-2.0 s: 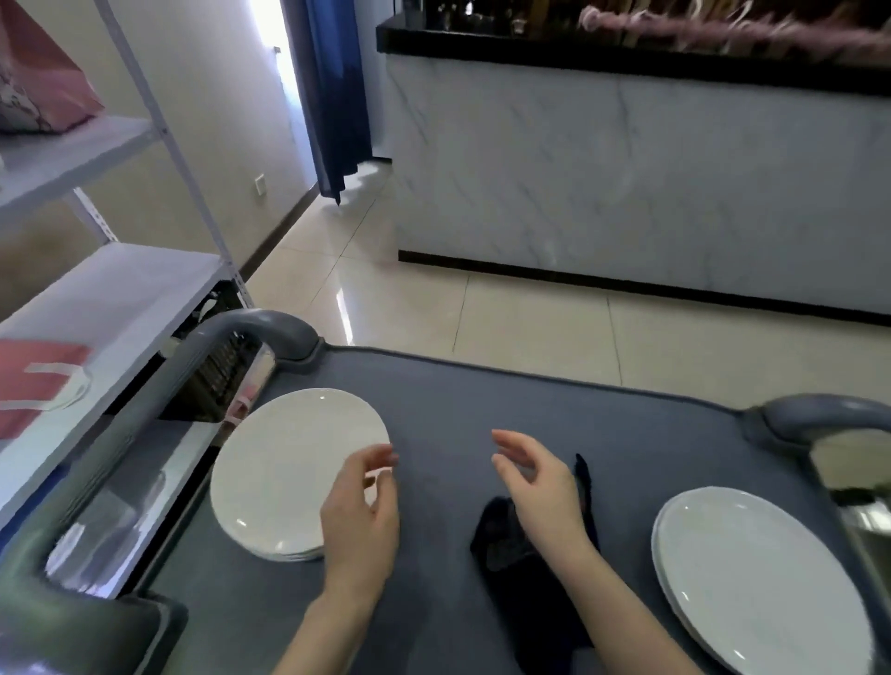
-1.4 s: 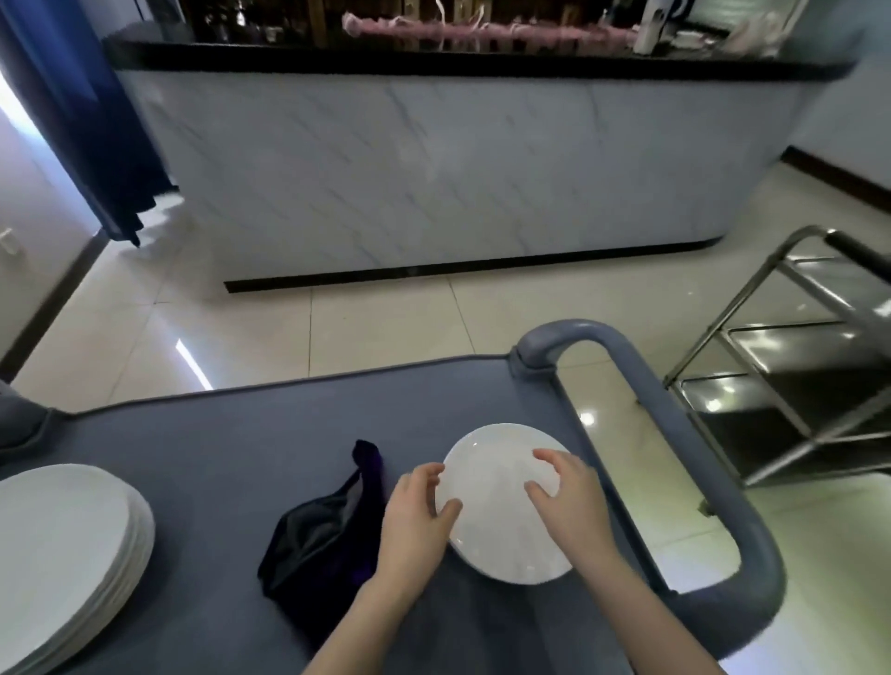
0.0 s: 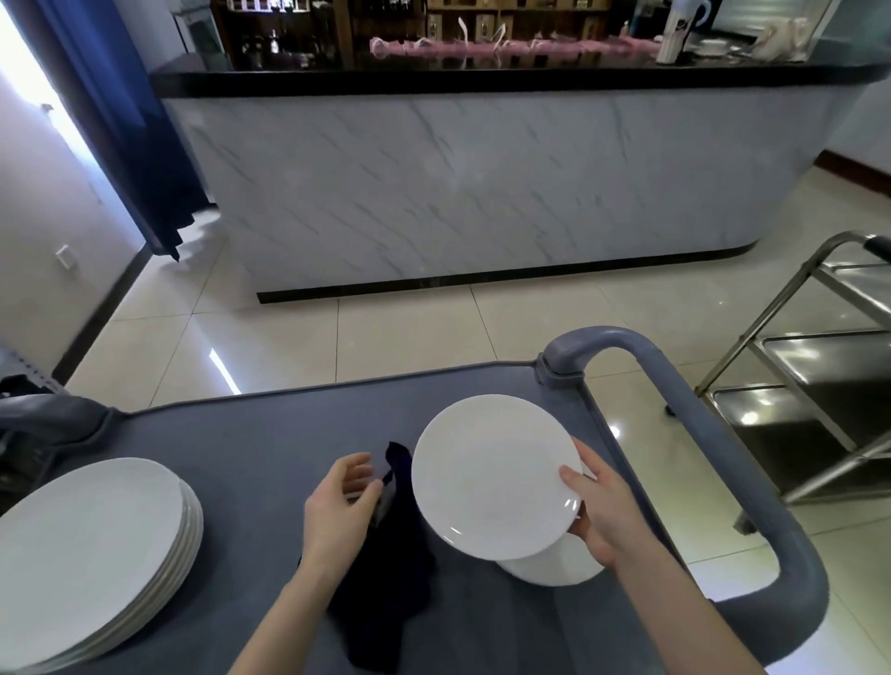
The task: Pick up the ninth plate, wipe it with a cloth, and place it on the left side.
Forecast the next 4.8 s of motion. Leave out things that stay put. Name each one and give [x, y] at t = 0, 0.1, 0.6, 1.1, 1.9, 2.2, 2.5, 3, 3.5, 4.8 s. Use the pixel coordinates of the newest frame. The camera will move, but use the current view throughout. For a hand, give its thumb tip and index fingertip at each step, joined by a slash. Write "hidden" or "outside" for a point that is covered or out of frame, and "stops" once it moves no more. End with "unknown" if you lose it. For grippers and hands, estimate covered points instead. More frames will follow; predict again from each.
white round plate: [497, 476] [498, 477] [477, 494] [421, 489] [389, 483] [404, 494] [424, 448] [380, 459] [408, 468] [409, 465]
black and purple cloth: [381, 568] [381, 568] [355, 556] [361, 495] [367, 532] [361, 505] [359, 531] [368, 524] [369, 543] [375, 560]
left hand: [379, 482]/[373, 459] [371, 504]/[356, 471] [334, 472]/[327, 487] [417, 524]/[425, 467] [428, 548]/[453, 496] [409, 457]/[409, 404] [374, 494]/[376, 443] [424, 448]/[425, 393] [328, 424]/[325, 394] [332, 428]/[329, 431]
right hand: [559, 470]/[554, 437] [560, 472]/[556, 440] [540, 482]/[537, 450] [467, 473]/[465, 443] [452, 479]/[431, 466] [455, 481]/[442, 445] [489, 447]/[484, 415] [435, 458]/[423, 423] [466, 443]/[455, 405] [492, 418]/[474, 409]

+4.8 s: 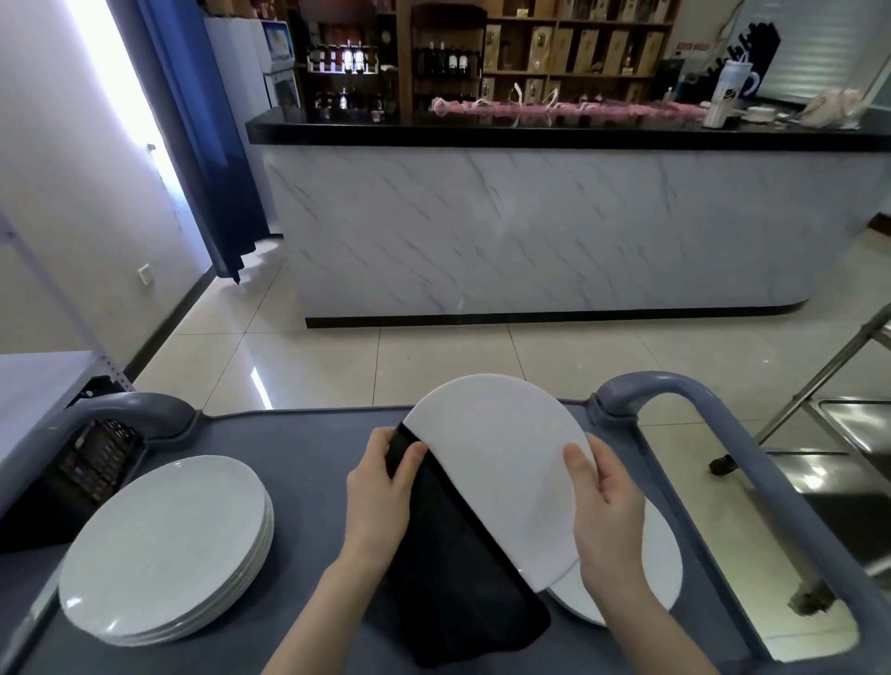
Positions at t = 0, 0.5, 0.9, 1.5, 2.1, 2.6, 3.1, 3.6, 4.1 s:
white round plate: [494, 480] [483, 493] [474, 538] [459, 482] [472, 528] [456, 510] [461, 505] [473, 548] [446, 492]
black and purple cloth: [452, 571] [442, 564] [397, 567] [412, 576] [392, 563] [369, 574] [381, 569] [377, 575] [391, 586]
left hand: [419, 442]/[417, 443] [412, 425]/[408, 440] [431, 451]/[423, 455] [389, 439]/[385, 464] [420, 438]/[410, 450] [383, 446]/[386, 461] [380, 451]/[387, 464] [419, 458]/[408, 469] [361, 461]/[371, 477]
right hand: [572, 444]/[558, 433] [540, 425]/[523, 419] [495, 448]/[493, 420] [542, 433]/[527, 436] [501, 430]/[489, 432] [504, 432]/[505, 412] [513, 421]/[509, 454] [476, 438]/[475, 461] [525, 438]/[508, 453]

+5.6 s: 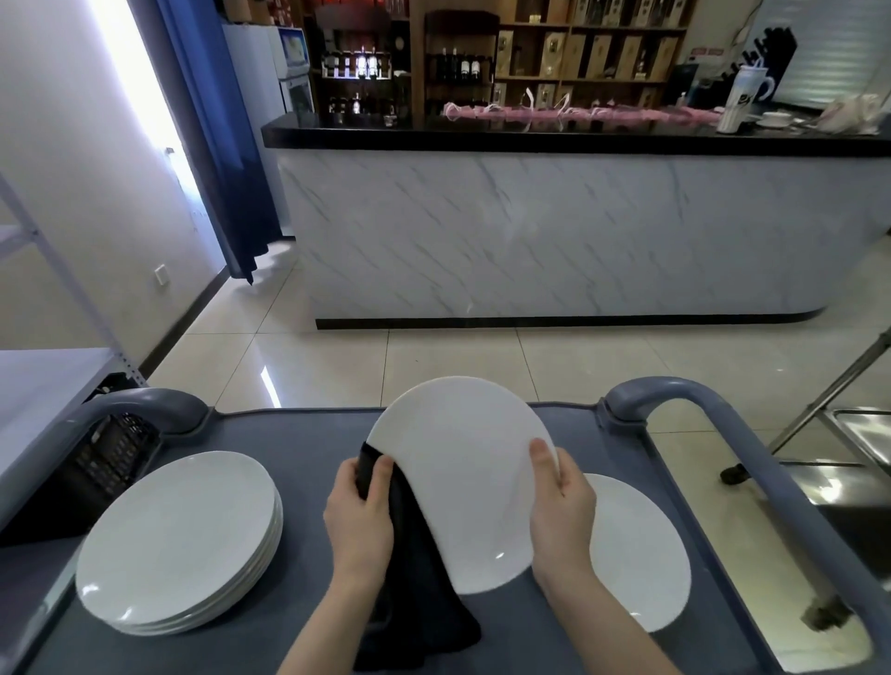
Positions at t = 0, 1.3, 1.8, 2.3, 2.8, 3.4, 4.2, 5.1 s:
white round plate: [459, 483] [476, 521] [451, 473] [469, 526] [469, 490] [466, 438] [474, 468] [479, 470]
black and purple cloth: [412, 578] [385, 565] [394, 562] [388, 575] [409, 573] [449, 590] [446, 557] [446, 564]
left hand: [381, 456]/[382, 480] [419, 446]/[413, 457] [375, 448]/[380, 451] [407, 464]/[412, 466] [395, 453]/[409, 444] [447, 480]/[463, 451] [452, 451]/[454, 401] [457, 432]/[452, 385]
right hand: [534, 441]/[540, 489] [488, 424]/[506, 455] [519, 428]/[519, 431] [483, 433]/[499, 463] [467, 463]/[473, 425] [450, 455]/[451, 410] [478, 457]/[449, 436] [491, 443]/[464, 418]

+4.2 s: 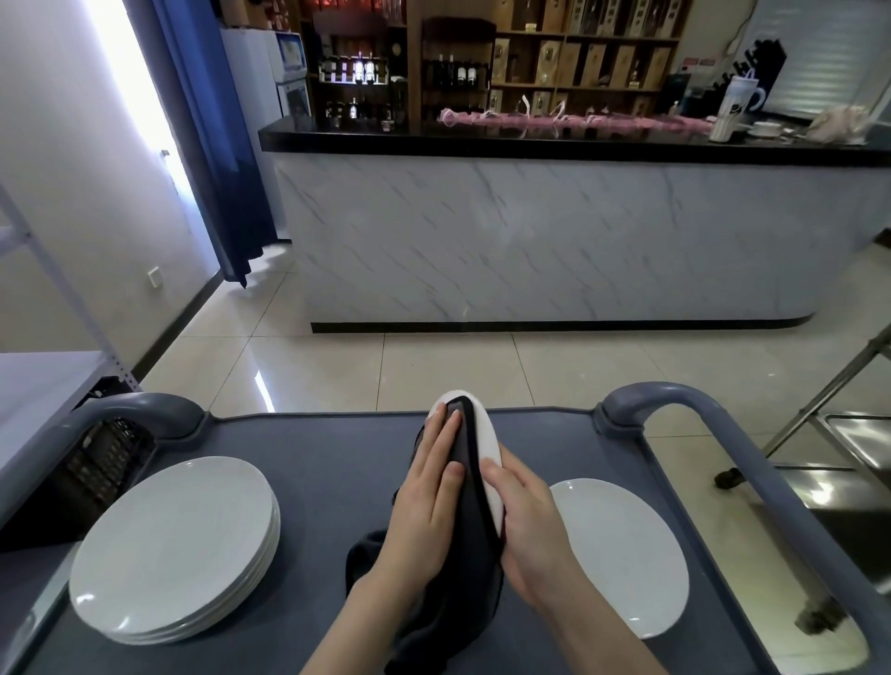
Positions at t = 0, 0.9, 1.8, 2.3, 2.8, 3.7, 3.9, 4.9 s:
white round plate: [476, 473] [482, 475] [480, 480] [478, 462] [495, 474] [351, 463] [313, 481] [214, 544]
black and purple cloth: [448, 564] [448, 570] [438, 578] [423, 539] [409, 566] [423, 580] stops
left hand: [454, 456]/[455, 407] [459, 438]/[453, 390] [454, 447]/[442, 401] [497, 470]/[487, 408] [464, 507]/[450, 463] [277, 450]/[276, 429] [222, 489]/[229, 452] [92, 557]/[63, 522]
right hand: [480, 462]/[451, 442] [493, 449]/[466, 424] [494, 452]/[480, 412] [510, 442]/[493, 403] [525, 438]/[513, 398] [327, 517]/[272, 481] [261, 524]/[243, 482] [241, 521]/[247, 476]

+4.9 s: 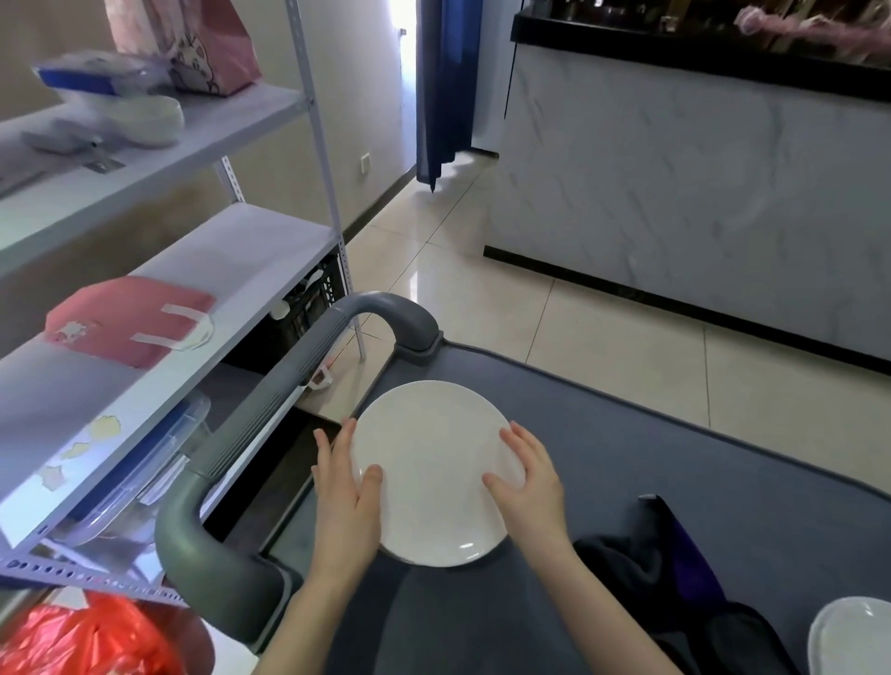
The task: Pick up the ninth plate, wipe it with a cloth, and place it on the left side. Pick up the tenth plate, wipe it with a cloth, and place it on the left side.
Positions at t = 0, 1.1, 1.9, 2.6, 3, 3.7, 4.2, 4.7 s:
white round plate: [436, 470] [393, 442] stops
white round plate: [858, 643] [858, 643] [858, 643] outside outside [791, 611] [759, 590] [728, 562]
black and purple cloth: [675, 598] [675, 598] [675, 598] [675, 598] [675, 598] [668, 654] [656, 662] [688, 670]
left hand: [375, 465]/[349, 415] [578, 515]/[607, 505] outside/[890, 655] outside/[890, 673] outside/[836, 644] [656, 578]/[636, 533] [633, 572]/[592, 562] [654, 519]/[656, 504]
right hand: [490, 478]/[499, 430] [711, 542]/[712, 512] outside outside outside outside outside [889, 657]/outside

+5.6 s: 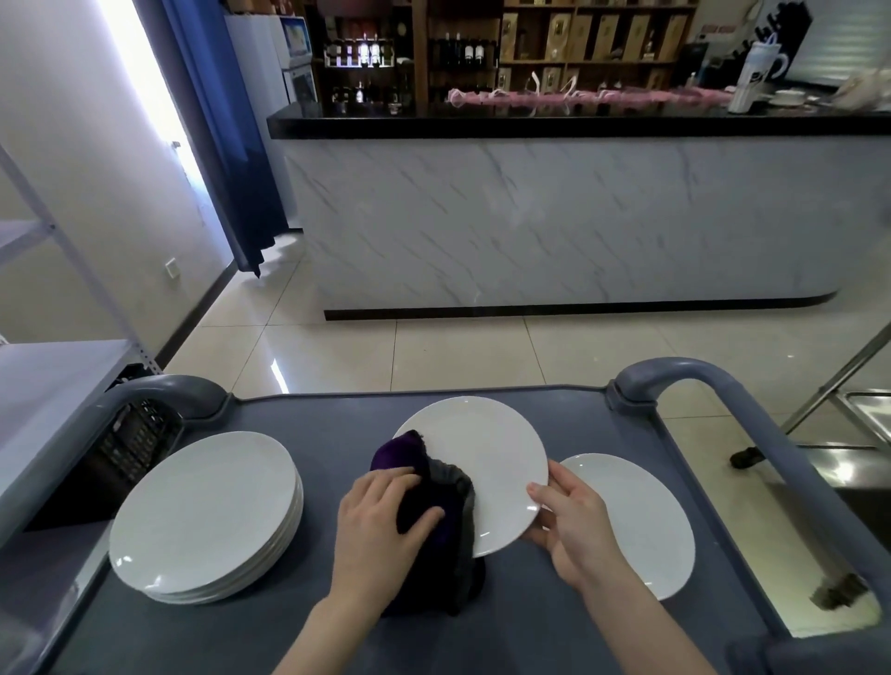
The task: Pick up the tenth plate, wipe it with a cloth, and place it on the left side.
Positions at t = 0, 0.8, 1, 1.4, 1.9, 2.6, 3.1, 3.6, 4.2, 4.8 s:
white round plate: [468, 476] [481, 453] [468, 451] [457, 494] [482, 470] [498, 522] [476, 461] [480, 449] [481, 488] [482, 498]
black and purple cloth: [429, 532] [421, 547] [421, 506] [419, 519] [410, 546] [412, 538] [420, 543] [414, 525] [403, 518] [399, 523]
left hand: [436, 511]/[426, 478] [437, 490]/[432, 427] [485, 510]/[490, 444] [443, 437]/[437, 379] [410, 456]/[402, 418] [441, 450]/[454, 443] [402, 443]/[406, 448] [405, 422]/[411, 428] [413, 420]/[427, 416] [417, 435]/[426, 430]
right hand: [525, 492]/[518, 460] [542, 466]/[537, 422] [526, 470]/[520, 429] [511, 503]/[498, 454] [559, 466]/[546, 422] [483, 430]/[488, 439] [552, 415]/[536, 418] [551, 397]/[536, 403] [501, 401]/[502, 424] [502, 411]/[504, 433]

